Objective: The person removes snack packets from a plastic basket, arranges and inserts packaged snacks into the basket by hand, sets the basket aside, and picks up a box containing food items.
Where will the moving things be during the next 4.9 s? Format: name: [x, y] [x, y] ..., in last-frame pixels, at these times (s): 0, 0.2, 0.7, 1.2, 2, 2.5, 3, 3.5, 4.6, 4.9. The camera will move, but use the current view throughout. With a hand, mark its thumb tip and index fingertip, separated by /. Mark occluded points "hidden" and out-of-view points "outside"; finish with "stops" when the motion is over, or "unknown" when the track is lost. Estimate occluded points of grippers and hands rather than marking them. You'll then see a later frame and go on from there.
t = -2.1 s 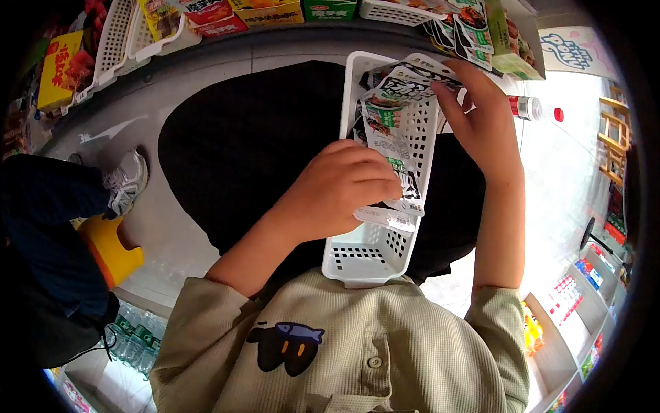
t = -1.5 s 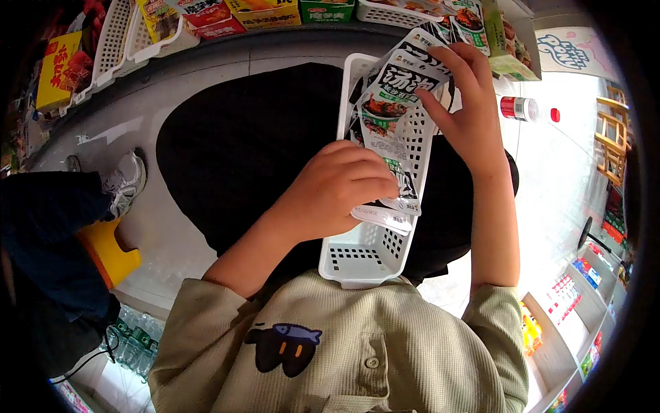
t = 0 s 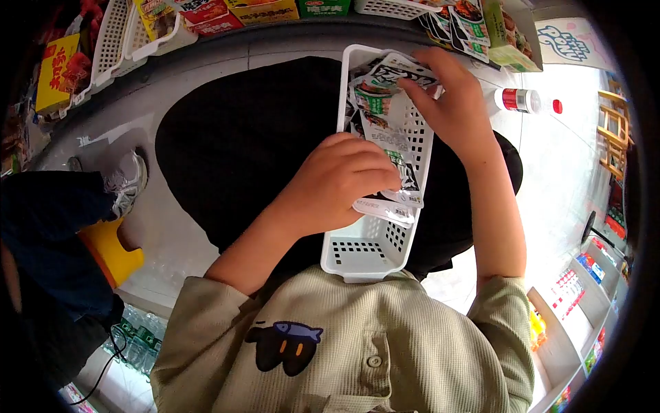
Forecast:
white perforated plastic basket: [382, 170] [382, 170] [382, 170] [382, 170] [382, 170] [382, 170] [382, 170] [382, 170] [388, 150] [383, 159]
black, white and green snack packet bunch: [384, 91] [382, 85] [396, 86] [398, 89] [394, 79] [389, 48] [395, 45] [393, 48] [403, 66] [403, 66]
black, white and green snack packet: [396, 165] [397, 165] [400, 164] [408, 162] [428, 165] [419, 108] [419, 107] [425, 116] [427, 130] [406, 119]
black, white and green snack packet: [386, 210] [386, 210] [387, 207] [393, 199] [410, 171] [402, 120] [401, 118] [406, 124] [406, 136] [391, 142]
left hand: [373, 198]/[390, 188] [376, 199]/[392, 187] [377, 199]/[394, 183] [382, 198]/[396, 176] [389, 176]/[414, 160] [395, 123]/[410, 105] [395, 119]/[409, 100] [391, 131]/[410, 113] [392, 139]/[411, 123] [406, 129]/[408, 103]
right hand: [408, 81]/[414, 54] [400, 74]/[404, 45] [406, 70]/[408, 39] [406, 73]/[409, 47] [398, 72]/[395, 36] [390, 38]/[393, 10] [403, 37]/[411, 12] [417, 42]/[424, 27] [423, 90]/[425, 85] [431, 113]/[430, 110]

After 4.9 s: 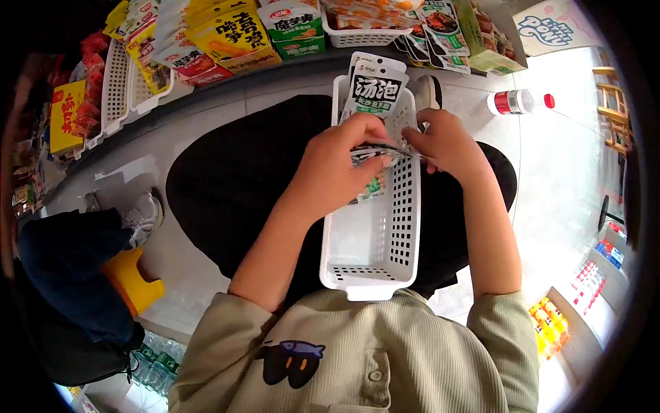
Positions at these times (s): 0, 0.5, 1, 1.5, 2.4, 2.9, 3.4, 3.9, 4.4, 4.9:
black, white and green snack packet: [384, 151] [393, 151] [387, 145] [387, 144] [376, 127] [369, 125] [372, 130] [374, 142] [368, 136] [367, 119]
black, white and green snack packet: [371, 176] [368, 180] [369, 179] [369, 180] [374, 182] [385, 192] [386, 204] stops
left hand: [385, 161]/[383, 136] [374, 164]/[361, 146] [372, 166]/[375, 136] [372, 168]/[372, 137] [376, 169]/[384, 161] [368, 198]/[390, 183] [370, 218]/[387, 202] stops
right hand: [413, 138]/[414, 134] [416, 155]/[410, 150] [417, 136]/[408, 141] [415, 147]/[409, 134] [409, 103]/[406, 104] [386, 107]/[393, 90] [391, 117]/[400, 102] [405, 144]/[398, 127] [385, 139]/[388, 122] [382, 111]/[386, 76]

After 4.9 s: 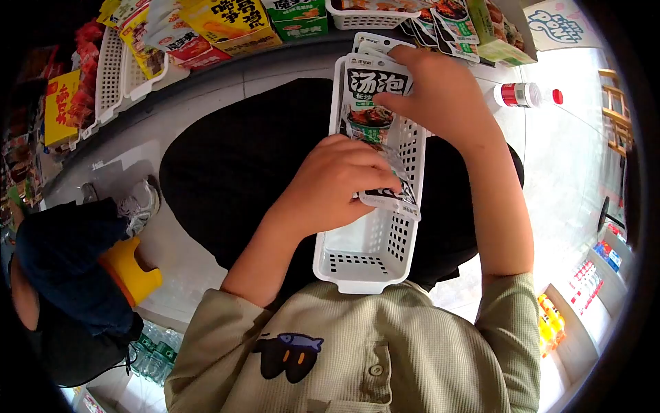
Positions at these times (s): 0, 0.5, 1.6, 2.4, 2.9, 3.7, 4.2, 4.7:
black, white and green snack packet: [372, 103] [349, 61] stops
black, white and green snack packet: [392, 190] [393, 185] [369, 117] [369, 111] [360, 111] [356, 114] [363, 118] [360, 119]
left hand: [372, 209]/[391, 191] [366, 196]/[391, 181] [370, 192]/[376, 175] [366, 184]/[370, 159] [366, 180]/[366, 148] [373, 181]/[375, 158] [372, 185]/[371, 161] [374, 186]/[375, 157]
right hand: [389, 96]/[394, 59] [416, 93]/[416, 62] [389, 88]/[394, 75] [418, 66]/[419, 26] [358, 86]/[369, 30] [368, 96]/[365, 45] [371, 97]/[386, 35] [372, 106]/[411, 36]

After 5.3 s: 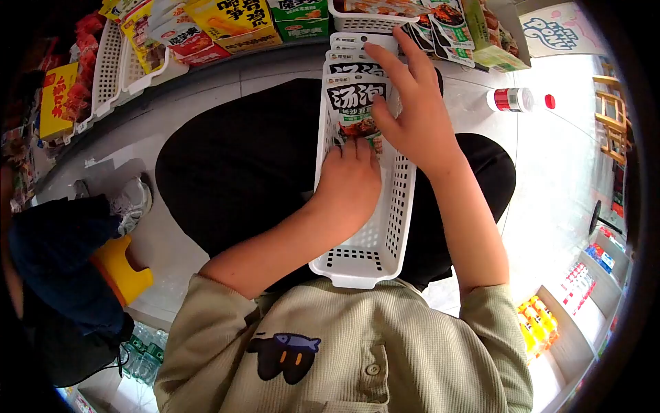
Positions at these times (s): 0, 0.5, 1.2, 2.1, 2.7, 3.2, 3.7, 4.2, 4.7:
black, white and green snack packet: [357, 114] [353, 110] [355, 111] [359, 115] [359, 113] [366, 127] [371, 120] [367, 116] [364, 122]
left hand: [366, 185]/[364, 154] [367, 177]/[366, 139] [374, 183]/[374, 150] [377, 181]/[371, 164] [380, 180]/[371, 174] [342, 152]/[363, 127] [337, 157]/[349, 118] [340, 158]/[351, 124] [339, 155]/[346, 125]
right hand: [385, 97]/[373, 42] [368, 96]/[356, 49] [375, 92]/[374, 41] [387, 95]/[380, 58] [392, 91]/[386, 60] [385, 103]/[384, 71] [397, 84]/[400, 77] [389, 94]/[392, 85] [391, 127]/[386, 113]

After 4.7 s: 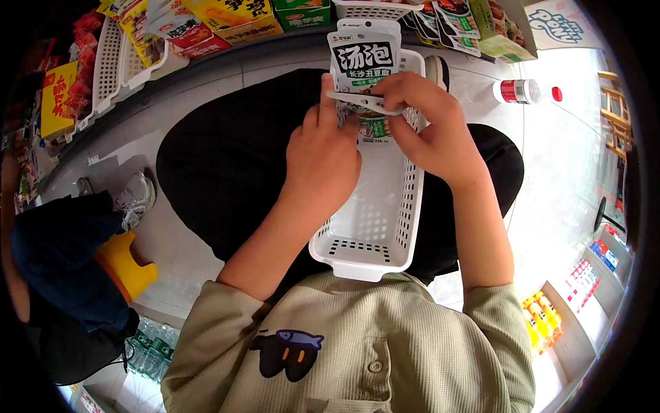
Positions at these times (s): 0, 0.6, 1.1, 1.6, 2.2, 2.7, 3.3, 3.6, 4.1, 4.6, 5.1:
white perforated plastic basket: [372, 169] [373, 169] [374, 169] [372, 168] [372, 167] [373, 165] [382, 170] [383, 158] [388, 147] [392, 137] [390, 139]
black, white and green snack packet: [369, 112] [370, 106] [369, 107] [366, 106] [371, 99] [380, 95] [394, 97] [390, 87] [376, 83] [374, 74] [364, 73]
left hand: [343, 146]/[351, 114] [348, 144]/[348, 108] [351, 146]/[346, 108] [347, 143]/[339, 97] [345, 140]/[340, 94] [344, 143]/[343, 99] [336, 136]/[348, 100] [342, 120]/[342, 88] [343, 121]/[345, 90] [343, 120]/[338, 89] [346, 128]/[344, 100]
right hand: [397, 116]/[392, 101] [396, 96]/[390, 76] [404, 81]/[394, 53] [375, 181]/[379, 175] [375, 188]/[380, 183] [369, 179]/[375, 172] [370, 190]/[382, 179] [378, 177]/[392, 167] [434, 94]/[433, 78] [453, 50]/[458, 6] [459, 35]/[459, 23]

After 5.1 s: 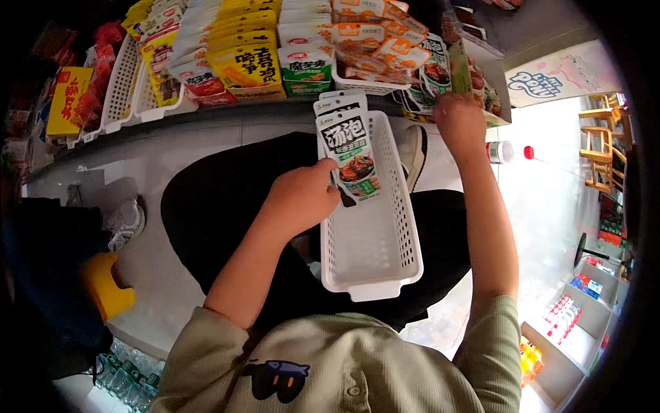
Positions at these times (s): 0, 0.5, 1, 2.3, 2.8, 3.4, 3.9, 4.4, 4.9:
white perforated plastic basket: [367, 203] [360, 215] [360, 221] [356, 222] stops
black, white and green snack packet: [351, 157] [345, 171] [347, 170] [359, 143] stops
black, white and green snack packet bunch: [436, 70] [487, 94] [386, 190] [349, 220] [352, 198] [349, 214] [354, 219] stops
left hand: [331, 194]/[331, 168] [326, 202]/[335, 179] [327, 201]/[339, 190] [335, 212]/[331, 202] [335, 193]/[330, 182] [330, 212]/[327, 204] [334, 217]/[330, 204] [338, 220]/[333, 204] [333, 224]/[332, 210]
right hand: [439, 108]/[440, 96] [514, 104]/[518, 102] [397, 215]/[400, 207] [333, 285]/[345, 269] [344, 272]/[360, 268] [395, 190]/[411, 162] [377, 181]/[385, 181] [381, 193]/[379, 182] [360, 213]/[366, 202]

